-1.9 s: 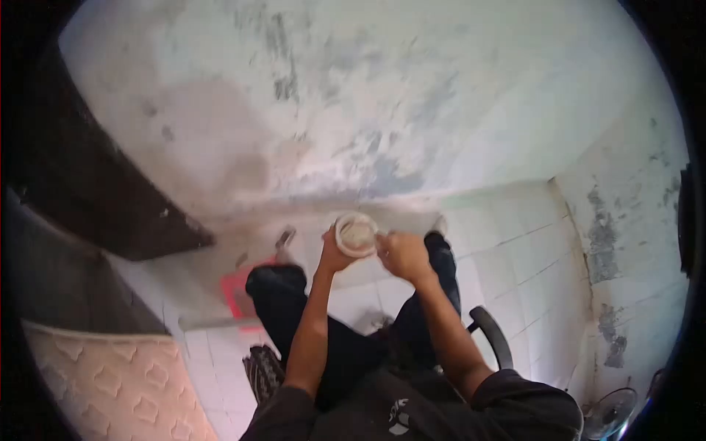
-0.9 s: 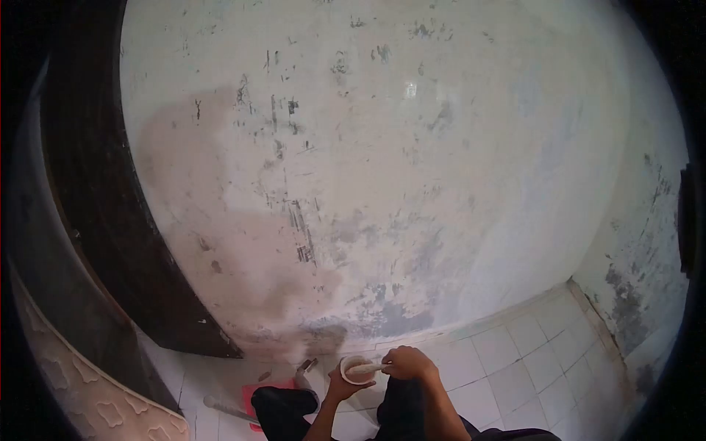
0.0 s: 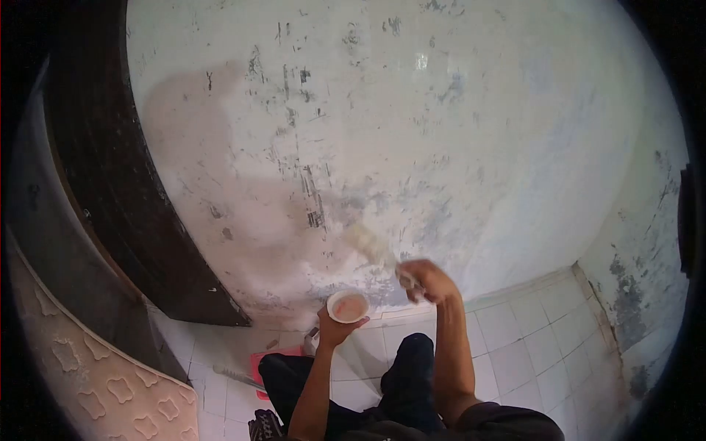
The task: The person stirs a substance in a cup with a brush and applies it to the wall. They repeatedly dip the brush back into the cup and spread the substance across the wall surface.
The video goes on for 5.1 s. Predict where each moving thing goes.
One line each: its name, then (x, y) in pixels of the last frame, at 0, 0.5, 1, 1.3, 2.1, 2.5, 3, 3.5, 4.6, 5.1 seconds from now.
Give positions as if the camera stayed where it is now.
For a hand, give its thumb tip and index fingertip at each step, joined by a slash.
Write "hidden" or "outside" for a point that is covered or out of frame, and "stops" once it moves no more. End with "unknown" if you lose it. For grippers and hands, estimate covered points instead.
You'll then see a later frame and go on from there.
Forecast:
white plastic cup: (347, 306) (339, 319) (342, 326) (345, 328) (353, 337) (352, 335) (353, 341) (351, 340) (353, 348) (358, 347)
flat paintbrush: (382, 255) (356, 12) (354, 104) (357, 99) outside (349, 48) (338, 119) (327, 15) (344, 127) (344, 18)
left hand: (366, 319)/(350, 302) (359, 333)/(343, 313) (359, 340)/(345, 321) (363, 343)/(349, 324) (370, 352)/(356, 330) (369, 350)/(354, 328) (371, 357)/(356, 335) (370, 356)/(354, 333) (372, 365)/(357, 341) (375, 363)/(360, 339)
right hand: (404, 270)/(405, 283) (371, 36)/(372, 39) (359, 128)/(360, 131) (375, 99)/(372, 97) outside (353, 67)/(353, 68) (352, 121)/(352, 123) (344, 18)/(343, 18) (354, 119)/(352, 117) (356, 12)/(356, 7)

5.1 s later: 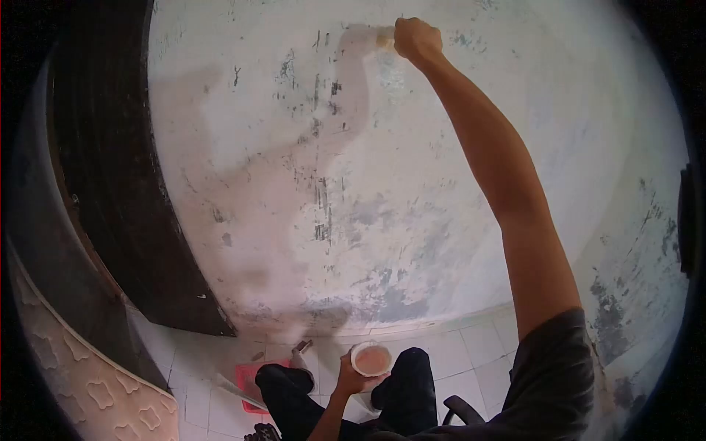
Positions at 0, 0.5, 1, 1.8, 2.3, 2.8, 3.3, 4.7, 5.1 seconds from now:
white plastic cup: (371, 358) (369, 360) (368, 356) (364, 365) (363, 365) (360, 364) (354, 369) (340, 364) (345, 369)
flat paintbrush: (390, 41) (396, 14) (390, 79) (378, 181) (374, 113) (357, 183) (355, 259) (350, 256) (352, 276)
left hand: (388, 373)/(372, 351) (386, 376)/(369, 353) (386, 370)/(369, 349) (383, 379)/(365, 356) (382, 379)/(366, 358) (378, 378)/(362, 357) (372, 383)/(356, 363) (360, 378)/(344, 360) (362, 381)/(346, 364)
right hand: (403, 37)/(402, 33) (408, 22)/(405, 26) (411, 36)/(410, 39) (385, 192)/(388, 193) (374, 126)/(370, 144) (359, 198)/(357, 211) (361, 269)/(358, 278) (348, 276)/(346, 282) (346, 289)/(348, 293)

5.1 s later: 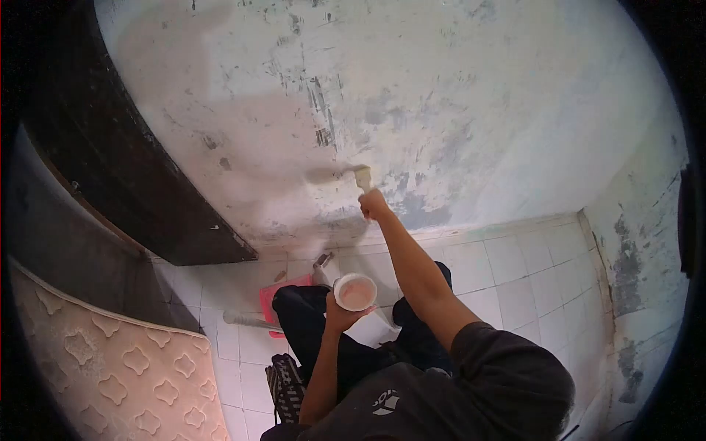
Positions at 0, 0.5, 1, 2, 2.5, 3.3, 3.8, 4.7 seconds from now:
white plastic cup: (355, 292) (352, 292) (353, 292) (352, 287) (362, 288) (376, 296) (375, 295) (370, 292)
flat paintbrush: (364, 183) (352, 46) (357, 107) (374, 248) (385, 287) (378, 293) stops
left hand: (373, 307)/(356, 287) (371, 308)/(355, 285) (373, 308)/(354, 283) (374, 300)/(351, 276) (381, 299)/(360, 277) (391, 310)/(374, 279) stops
right hand: (358, 198)/(361, 202) (343, 59)/(338, 61) (345, 131)/(347, 137) (395, 255)/(403, 270) (403, 287)/(414, 287) (390, 289)/(397, 286) (389, 290)/(397, 287) (394, 289)/(406, 288)

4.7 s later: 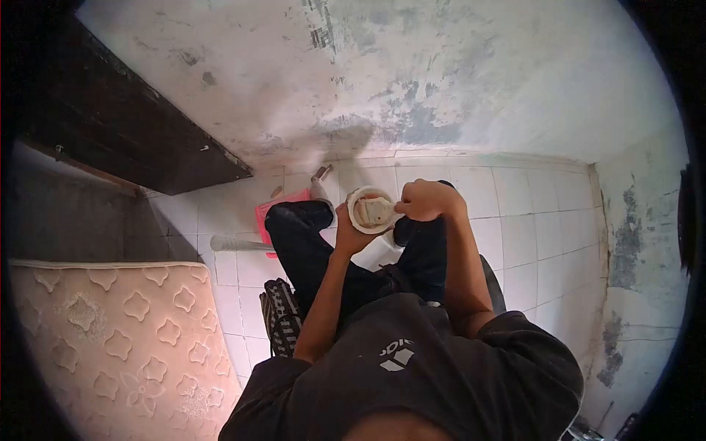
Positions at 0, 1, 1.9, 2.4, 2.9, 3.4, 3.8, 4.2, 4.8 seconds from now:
white plastic cup: (371, 209) (363, 200) (361, 191) (351, 185) (319, 168) (317, 181) (314, 184) (317, 187) (315, 191)
flat paintbrush: (379, 209) (380, 200) (370, 188) (378, 176) (350, 113) (337, 54) (344, 104) (324, 36) (318, 34)
left hand: (391, 228)/(371, 196) (388, 217)/(365, 188) (385, 206)/(362, 181) (375, 200)/(348, 172) (347, 178)/(317, 158) (342, 191)/(313, 168) (339, 193)/(310, 173) (341, 198)/(313, 177) (340, 201)/(311, 181)
right hand: (399, 208)/(412, 209) (405, 203)/(412, 199) (392, 194)/(399, 189) (405, 183)/(414, 186) (374, 129)/(376, 146) (338, 69)/(335, 81) (345, 112)/(341, 120) (325, 45)/(321, 59) (319, 50)/(317, 61)

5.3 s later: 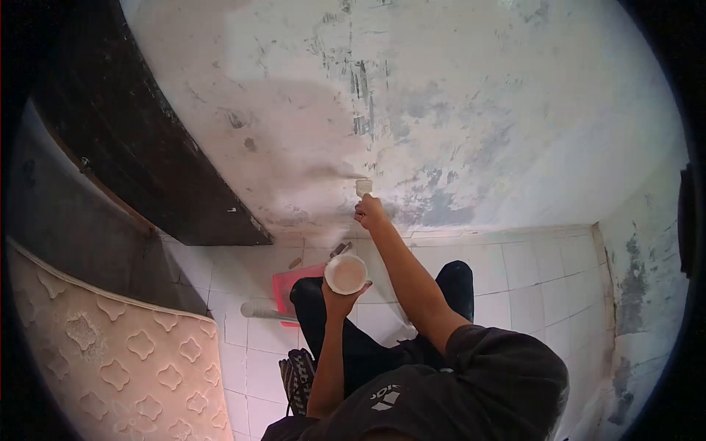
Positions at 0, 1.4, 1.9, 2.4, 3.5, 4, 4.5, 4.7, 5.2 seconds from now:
white plastic cup: (345, 273) (348, 275) (350, 277) (352, 277) (359, 278) stops
flat paintbrush: (364, 190) (364, 184) (370, 94) (363, 58) (387, 72) (389, 102) (390, 161) (405, 117) (393, 119)
left hand: (369, 285)/(344, 265) (371, 286)/(344, 266) (373, 288)/(347, 268) (375, 288)/(350, 266) (382, 292)/(358, 268) (383, 289)/(361, 268) stops
right hand: (362, 191)/(362, 197) (362, 189)/(363, 196) (368, 103)/(365, 114) (363, 75)/(362, 87) (388, 77)/(395, 85) (389, 117)/(392, 126) (395, 176)/(389, 186) (404, 144)/(404, 147) (390, 144)/(397, 147)

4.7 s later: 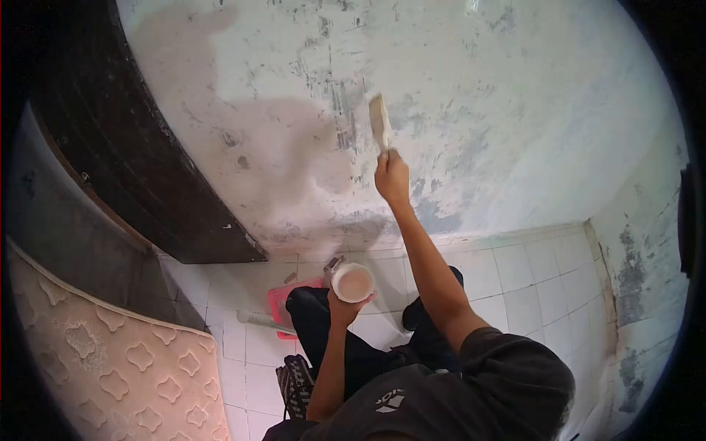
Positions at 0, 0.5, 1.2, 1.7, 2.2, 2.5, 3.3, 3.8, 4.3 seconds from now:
white plastic cup: (352, 283) (350, 283) (350, 283) (353, 284) (344, 282) (343, 282) (335, 282) (327, 282) (351, 291)
flat paintbrush: (382, 129) (373, 132) (370, 92) (366, 61) (367, 172) (357, 188) (343, 70) (353, 183) (375, 245)
left hand: (373, 293)/(351, 275) (372, 294)/(351, 275) (373, 295)/(352, 276) (375, 296)/(352, 276) (366, 292)/(342, 274) (366, 293)/(340, 274) (359, 291)/(335, 272) (349, 290)/(324, 274) (343, 288)/(348, 278)
right hand: (381, 153)/(382, 157) (371, 155)/(378, 158) (383, 103)/(384, 101) (376, 90)/(376, 92) (366, 190)/(368, 191) (366, 199)/(367, 201) (357, 98)/(360, 93) (349, 200)/(350, 201) (388, 254)/(387, 254)

